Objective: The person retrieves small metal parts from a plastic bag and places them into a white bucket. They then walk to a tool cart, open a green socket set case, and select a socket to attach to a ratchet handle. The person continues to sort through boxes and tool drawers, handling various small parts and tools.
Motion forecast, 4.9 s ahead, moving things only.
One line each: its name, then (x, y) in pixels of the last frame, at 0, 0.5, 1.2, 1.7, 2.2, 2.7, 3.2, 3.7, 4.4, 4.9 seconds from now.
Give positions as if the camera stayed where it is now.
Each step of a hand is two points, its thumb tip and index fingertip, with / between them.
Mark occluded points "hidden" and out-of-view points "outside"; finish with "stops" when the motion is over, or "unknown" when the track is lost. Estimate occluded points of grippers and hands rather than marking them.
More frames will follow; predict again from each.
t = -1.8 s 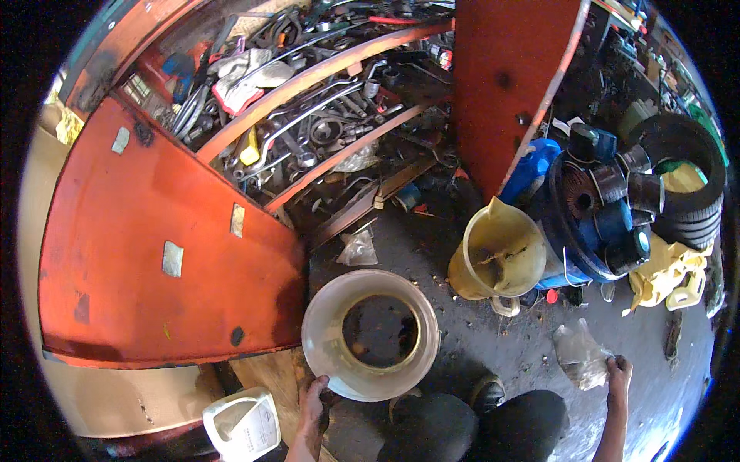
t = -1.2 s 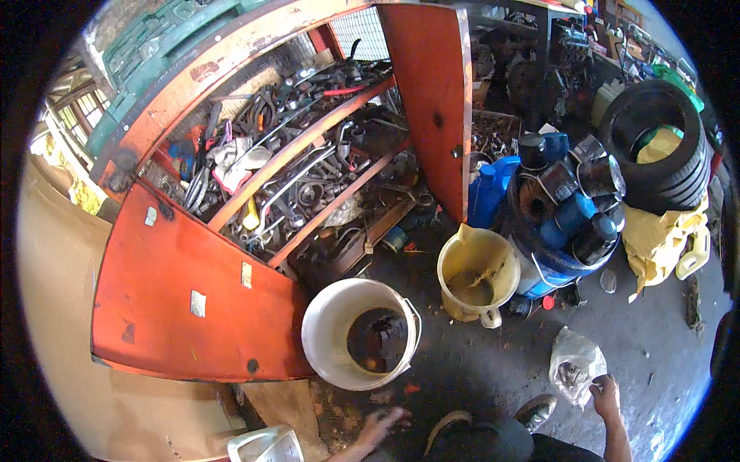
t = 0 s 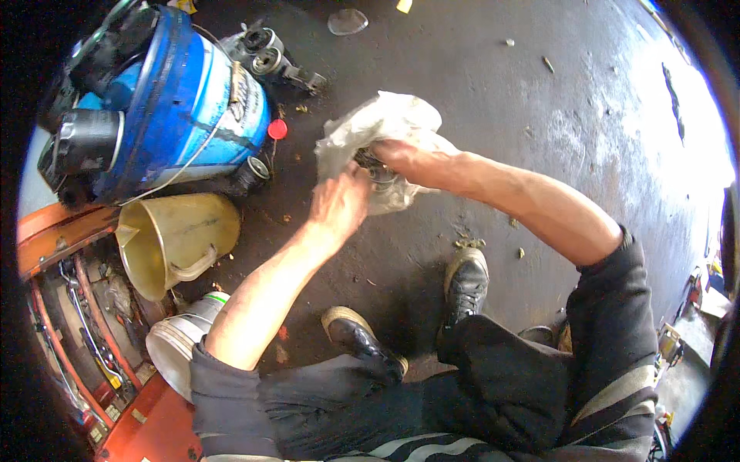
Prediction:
clear plastic bag of hose clamps: (379, 150) (375, 155) (411, 149) (403, 165) (400, 176) (393, 190) (396, 198) (403, 202) stops
left hand: (361, 196)/(357, 186) (347, 210)/(342, 172) (375, 119)/(399, 97) (347, 151)/(369, 104) (348, 172)/(372, 126) (336, 191)/(363, 150) (344, 191)/(380, 152) (355, 203)/(384, 158) (365, 207)/(392, 167) (360, 205)/(389, 162)
right hand: (394, 163)/(383, 152) (394, 131)/(385, 126) (438, 178)/(443, 171) (392, 168)/(376, 150) (386, 203)/(384, 185) (405, 212)/(396, 196) (405, 197)/(397, 177) (413, 234)/(384, 207) (414, 220)/(415, 204) (419, 240)/(404, 201)

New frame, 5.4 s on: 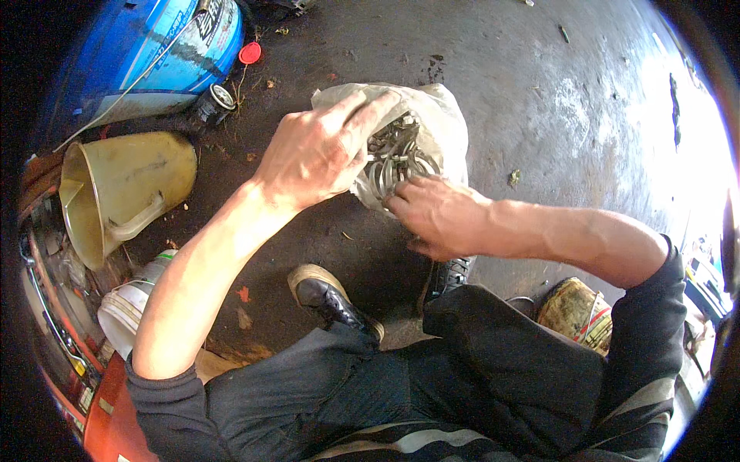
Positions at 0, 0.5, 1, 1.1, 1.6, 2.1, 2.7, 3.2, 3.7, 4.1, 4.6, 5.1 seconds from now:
clear plastic bag of hose clamps: (401, 146) (408, 159) (400, 151) (395, 151) (436, 150) (432, 138) (432, 136) (419, 144) (414, 149) (408, 143) (416, 129) (414, 131)
left hand: (358, 136)/(394, 92) (436, 88)/(436, 83) (430, 80)/(445, 66) (429, 90)/(450, 74) (466, 83)/(464, 67) (466, 55)/(460, 50) (448, 65)/(447, 49) (431, 83)/(443, 69) (421, 82)/(437, 66) (366, 113)/(388, 97) (383, 117)/(409, 87) (345, 162)/(330, 118)
right hand: (423, 239)/(392, 196) (435, 169)/(446, 114) (371, 199)/(382, 132) (376, 189)/(378, 142) (454, 113)/(450, 89) (426, 136)/(424, 131) (414, 106)/(411, 86) (395, 182)/(403, 160) (390, 154)/(386, 125) (385, 189)/(364, 157) (440, 159)/(433, 143) (415, 122)/(410, 113)

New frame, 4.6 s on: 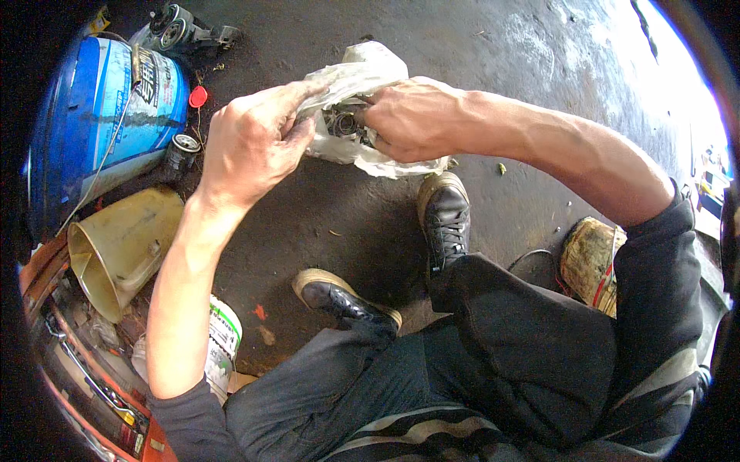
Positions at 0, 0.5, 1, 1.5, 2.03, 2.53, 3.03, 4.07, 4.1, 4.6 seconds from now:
clear plastic bag of hose clamps: (353, 113) (360, 116) (354, 125) (346, 114) (346, 114) (352, 112) (350, 111) (365, 116) (364, 116) (371, 117)
left hand: (308, 115)/(320, 79) (299, 166)/(279, 131) (296, 189)/(283, 136) (268, 148)/(255, 98) (268, 154)/(262, 102) (279, 152)/(264, 103) (278, 150)/(263, 103) (300, 160)/(290, 107) (302, 160)/(291, 110) (362, 127)/(381, 137)
right hand: (393, 133)/(383, 121) (361, 107)/(354, 100) (372, 147)/(366, 145) (337, 142)/(320, 138) (314, 132)/(290, 124) (324, 148)/(312, 123) (323, 128)/(315, 143) (329, 148)/(321, 138) (335, 155)/(321, 144) (404, 112)/(418, 128)

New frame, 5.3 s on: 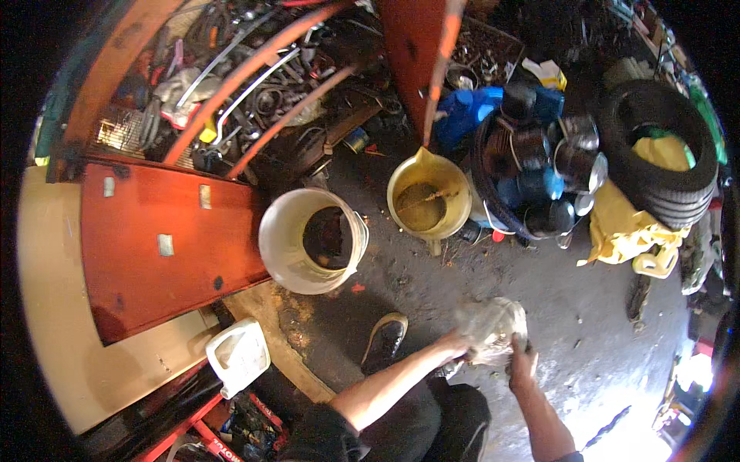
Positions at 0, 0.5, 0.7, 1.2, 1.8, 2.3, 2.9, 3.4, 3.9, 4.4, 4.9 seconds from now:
clear plastic bag of hose clamps: (491, 330) (374, 349) (344, 341) (338, 310) (327, 167) (328, 163) (313, 184) (339, 193) (333, 204) stops
small metal hose clamp: hidden hidden hidden hidden hidden hidden (312, 26) (288, 92) (272, 87) (276, 62) (279, 42)
left hand: (477, 345)/(478, 350) (387, 397)/(359, 358) (367, 410)/(356, 382) (357, 396)/(352, 370) (282, 129)/(278, 112) outside (315, 25)/(310, 31) (262, 93)/(282, 91) (251, 87)/(270, 82) (269, 36)/(279, 38) (266, 40)/(277, 38)
right hand: (515, 336)/(514, 341) (400, 369)/(396, 385) (351, 363)/(366, 377) (337, 334)/(348, 348) (326, 187)/(331, 199) (332, 175)/(337, 192) (315, 190)/(322, 211) (342, 198)/(343, 208) (336, 210)/(340, 219) (332, 216)/(340, 223) (337, 212)/(341, 219)

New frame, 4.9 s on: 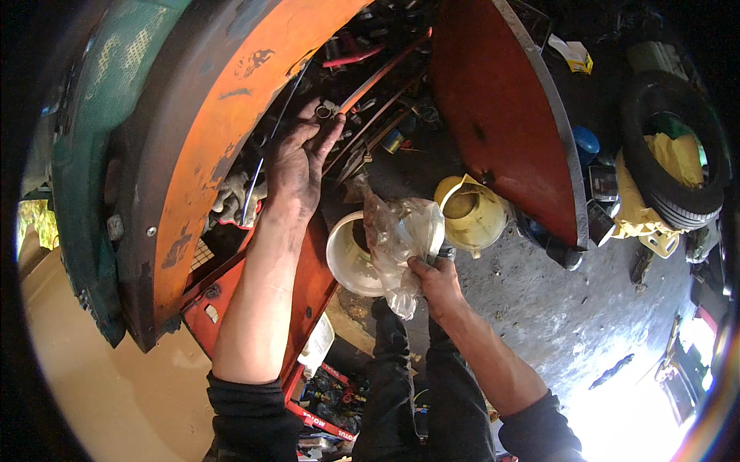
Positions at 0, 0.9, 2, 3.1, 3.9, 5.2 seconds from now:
clear plastic bag of hose clamps: (401, 245) (397, 240) (404, 225) (397, 149) (358, 106) hidden
small metal hose clamp: (325, 112) hidden (351, 199) (344, 252) (380, 338) (240, 408)
left hand: (311, 116)/(317, 101) (355, 130)/(350, 119) (333, 205)/(341, 174) (355, 262)/(344, 244) (378, 342)/(383, 338) (234, 408)/(253, 404)
right hand: (409, 260)/(409, 258) (407, 258)/(408, 257) (410, 238)/(411, 233) (406, 184)/(407, 169) (365, 73)/(372, 65) (522, 389)/(526, 380)

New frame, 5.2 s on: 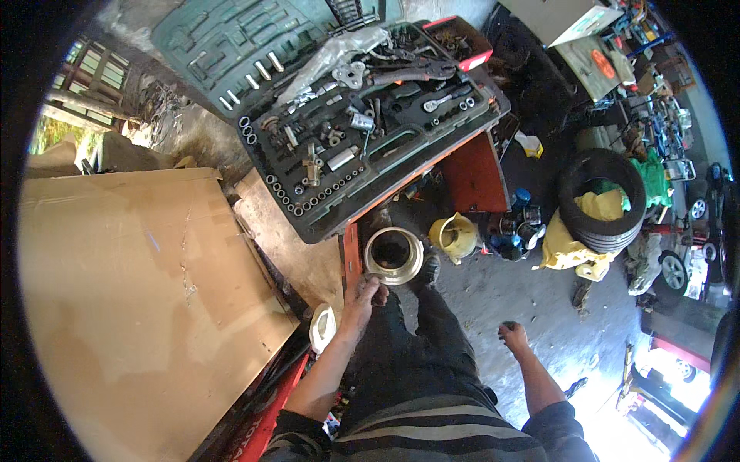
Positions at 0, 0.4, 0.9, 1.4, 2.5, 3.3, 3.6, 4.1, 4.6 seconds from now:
small metal hose clamp: (372, 284) (372, 296) (431, 333) (435, 333) (582, 372) (650, 345) (653, 357) (658, 354) (665, 354)
left hand: (375, 278)/(381, 281) (384, 298)/(390, 293) (427, 339)/(433, 348) (434, 341)/(426, 352) (581, 379)/(574, 375) (648, 350)/(646, 345) (651, 360)/(653, 356) (656, 357)/(657, 354) (667, 354)/(665, 353)
right hand: (498, 325)/(499, 324) (435, 317)/(437, 301) (433, 343)/(432, 331) (442, 339)/(438, 330) (583, 377)/(587, 371) (648, 349)/(652, 347) (651, 361)/(654, 358) (658, 358)/(657, 355) (664, 355)/(663, 356)

